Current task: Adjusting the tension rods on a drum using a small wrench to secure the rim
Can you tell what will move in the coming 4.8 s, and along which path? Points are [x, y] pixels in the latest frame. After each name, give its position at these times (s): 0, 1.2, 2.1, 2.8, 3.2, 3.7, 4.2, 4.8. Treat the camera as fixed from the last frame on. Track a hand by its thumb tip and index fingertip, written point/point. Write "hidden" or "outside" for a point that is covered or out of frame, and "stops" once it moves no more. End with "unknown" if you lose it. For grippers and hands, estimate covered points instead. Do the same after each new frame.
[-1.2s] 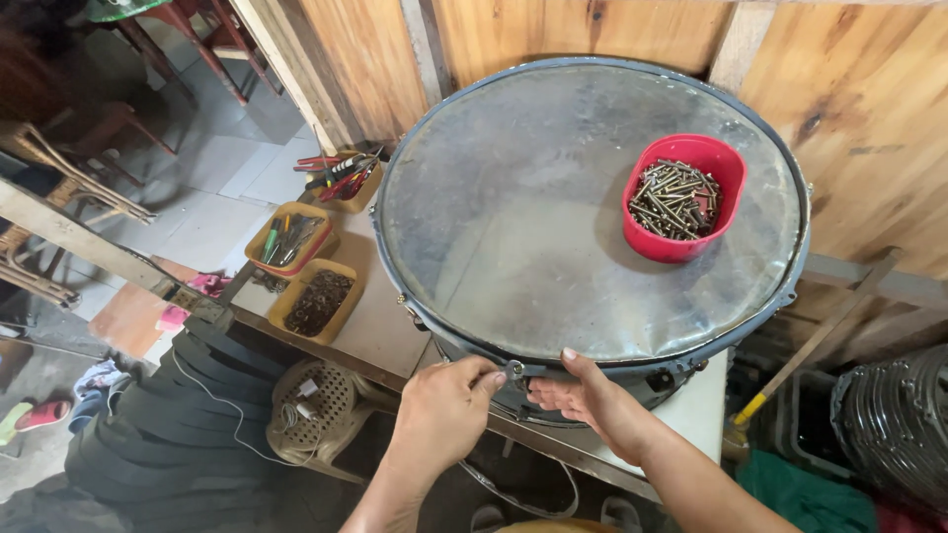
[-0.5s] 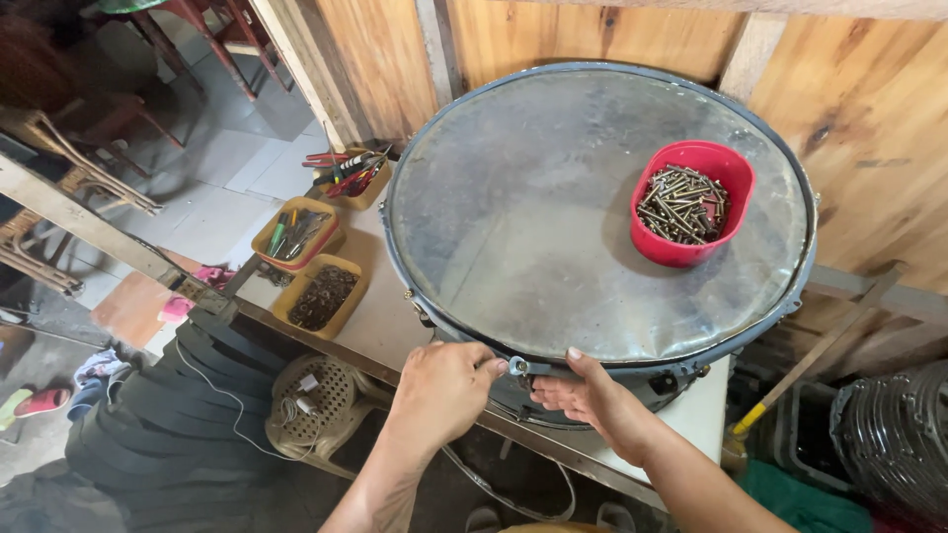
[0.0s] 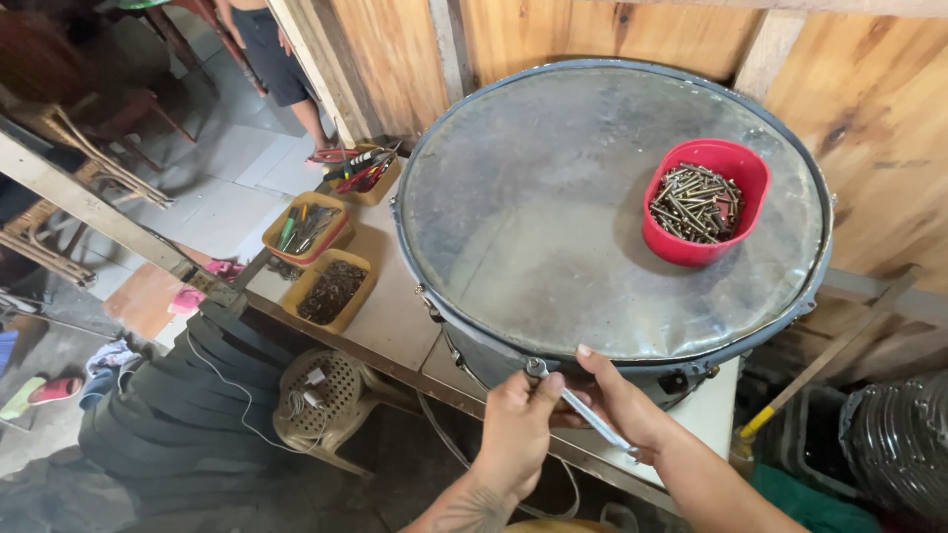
small silver wrench: [587, 413] [606, 480] [474, 359] [480, 394] [475, 366] [584, 416] [475, 380] [567, 427]
left hand: [561, 378]/[571, 384] [612, 434]/[605, 443] [520, 355]/[497, 375] [527, 391]/[527, 382] [518, 357]/[499, 382] [576, 385]/[588, 415] [514, 364]/[495, 392] [556, 380]/[565, 408]
right hand: [580, 350]/[551, 397] [584, 353]/[547, 391] [583, 352]/[538, 380] [585, 353]/[539, 379] [585, 352]/[538, 380] [579, 352]/[583, 410] [584, 353]/[536, 379] [577, 353]/[574, 391]

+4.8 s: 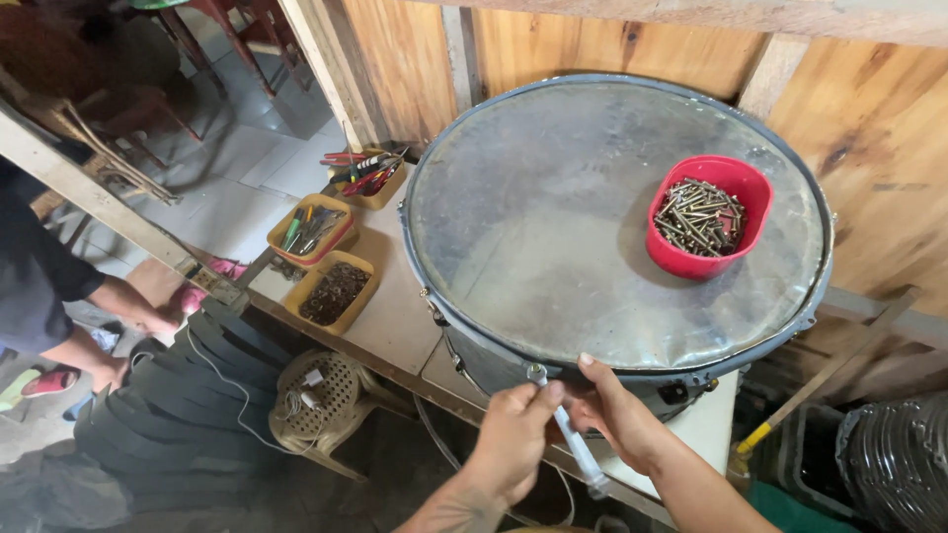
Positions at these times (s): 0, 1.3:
small silver wrench: [570, 432] [531, 312]
left hand: [562, 385]/[571, 412] [497, 411]/[481, 396]
right hand: [583, 359]/[579, 397] [592, 356]/[541, 383]

